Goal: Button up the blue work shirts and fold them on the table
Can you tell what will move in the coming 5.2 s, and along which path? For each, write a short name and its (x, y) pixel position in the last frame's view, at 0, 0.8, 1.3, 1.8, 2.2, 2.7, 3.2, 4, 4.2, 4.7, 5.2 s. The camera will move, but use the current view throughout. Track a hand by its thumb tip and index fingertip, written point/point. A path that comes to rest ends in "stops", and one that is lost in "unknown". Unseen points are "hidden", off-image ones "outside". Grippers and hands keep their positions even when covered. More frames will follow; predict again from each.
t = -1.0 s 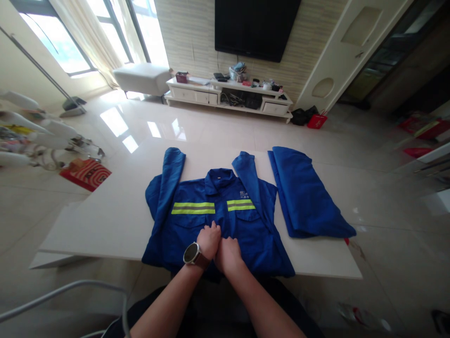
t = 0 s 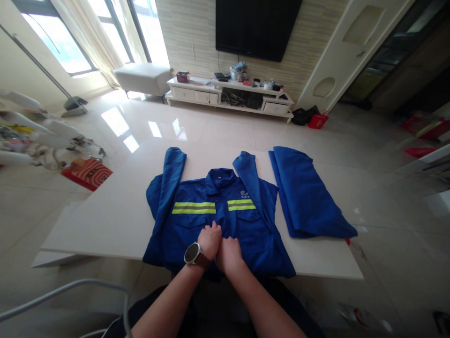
blue work shirt with yellow reflective stripes: (221, 231) (221, 231) (221, 231) (219, 233) (223, 237) (219, 239) (220, 239) (217, 241) stops
left hand: (215, 232)/(218, 230) (216, 233)/(219, 231) (216, 234)/(218, 233) (221, 223)/(217, 221) (221, 222)/(223, 215) (226, 224)/(233, 220) (219, 221)/(224, 216) (216, 216)/(216, 210) (214, 217)/(217, 207) (214, 216)/(220, 203) (212, 216)/(217, 202)
right hand: (218, 250)/(217, 242) (218, 249)/(217, 242) (217, 250)/(217, 244) (212, 259)/(217, 250) (230, 231)/(231, 231) (229, 220)/(227, 208) (225, 219)/(225, 218) (220, 213)/(220, 215) (221, 212)/(220, 215) (224, 210)/(225, 214) (229, 206)/(231, 211)

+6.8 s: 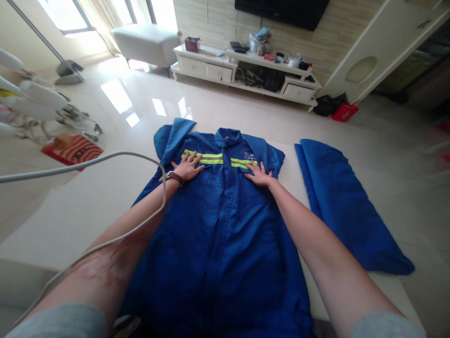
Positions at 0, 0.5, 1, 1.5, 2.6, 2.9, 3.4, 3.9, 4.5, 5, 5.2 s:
blue work shirt with yellow reflective stripes: (221, 205) (222, 201) (222, 202) (225, 203) (225, 203) (225, 204) (227, 202) (229, 198) stops
left hand: (205, 165)/(202, 156) (193, 170)/(197, 164) (196, 170)/(198, 166) (192, 158)/(195, 160) (199, 165)/(200, 167) (199, 164)/(199, 168) (200, 166)/(202, 170) unknown
right hand: (244, 174)/(245, 165) (255, 168)/(254, 168) (253, 173)/(252, 174) (253, 177)/(251, 176) (253, 177)/(252, 174) (254, 177)/(251, 173) (254, 177)/(252, 173) stops

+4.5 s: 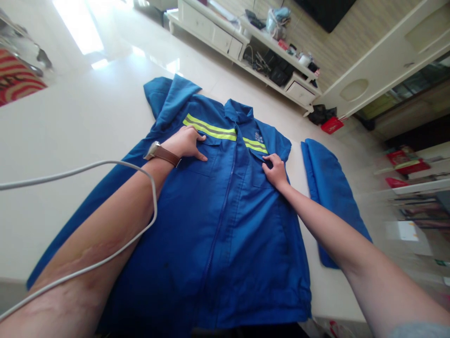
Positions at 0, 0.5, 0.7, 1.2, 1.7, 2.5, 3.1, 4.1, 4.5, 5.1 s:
blue work shirt with yellow reflective stripes: (231, 185) (229, 184) (229, 186) (236, 206) (244, 205) (260, 217) (260, 216) (263, 222) (262, 223) (260, 219)
left hand: (207, 160)/(205, 136) (206, 157)/(201, 135) (208, 155)/(205, 134) (178, 336)/(196, 291) (202, 283)/(202, 272) (253, 258)/(246, 251) (261, 270)/(250, 263) (255, 305)/(256, 300) (250, 282)/(254, 277) (253, 287)/(260, 281)
right hand: (263, 163)/(262, 160) (262, 163)/(261, 159) (261, 164)/(260, 159) (221, 310)/(223, 283) (230, 305)/(225, 301) (248, 276)/(241, 266) (253, 264)/(247, 257) (251, 284)/(240, 287) (262, 272)/(253, 277) (263, 265)/(256, 270)

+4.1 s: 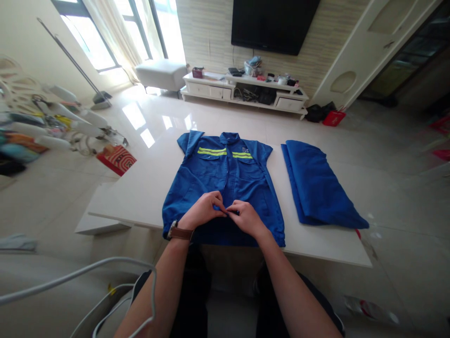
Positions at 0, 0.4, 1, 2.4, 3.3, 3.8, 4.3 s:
blue work shirt with yellow reflective stripes: (227, 184) (226, 184) (228, 185) (226, 199) (225, 201) (226, 205) (232, 202)
left hand: (227, 215)/(227, 213) (225, 208)/(226, 206) (229, 213)/(230, 209) (229, 227)/(223, 211) (231, 217)/(232, 213) (235, 221)/(232, 201) unknown
right hand: (228, 212)/(223, 214) (230, 204)/(228, 209) (234, 206)/(232, 209) (239, 229)/(234, 221) (231, 177)/(235, 174) (263, 162)/(264, 159) (233, 169)/(237, 168)

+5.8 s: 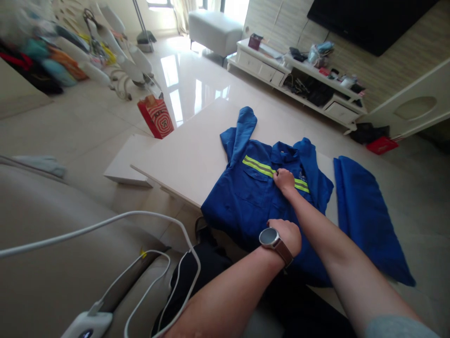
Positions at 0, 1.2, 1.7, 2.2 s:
blue work shirt with yellow reflective stripes: (273, 203) (263, 203) stops
left hand: (294, 235)/(292, 232) (284, 233)/(281, 226) (282, 232)/(280, 228) (283, 233)/(282, 230)

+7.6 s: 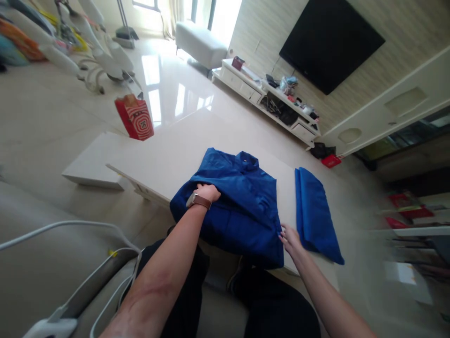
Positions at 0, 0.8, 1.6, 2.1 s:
blue work shirt with yellow reflective stripes: (233, 207) (239, 202) (247, 191) (253, 197)
left hand: (219, 193)/(212, 190) (219, 194)/(213, 179) (236, 163)/(233, 153) (201, 212)/(194, 215)
right hand: (285, 215)/(284, 214) (263, 217)/(264, 206) (268, 190)/(268, 182) (284, 270)/(275, 249)

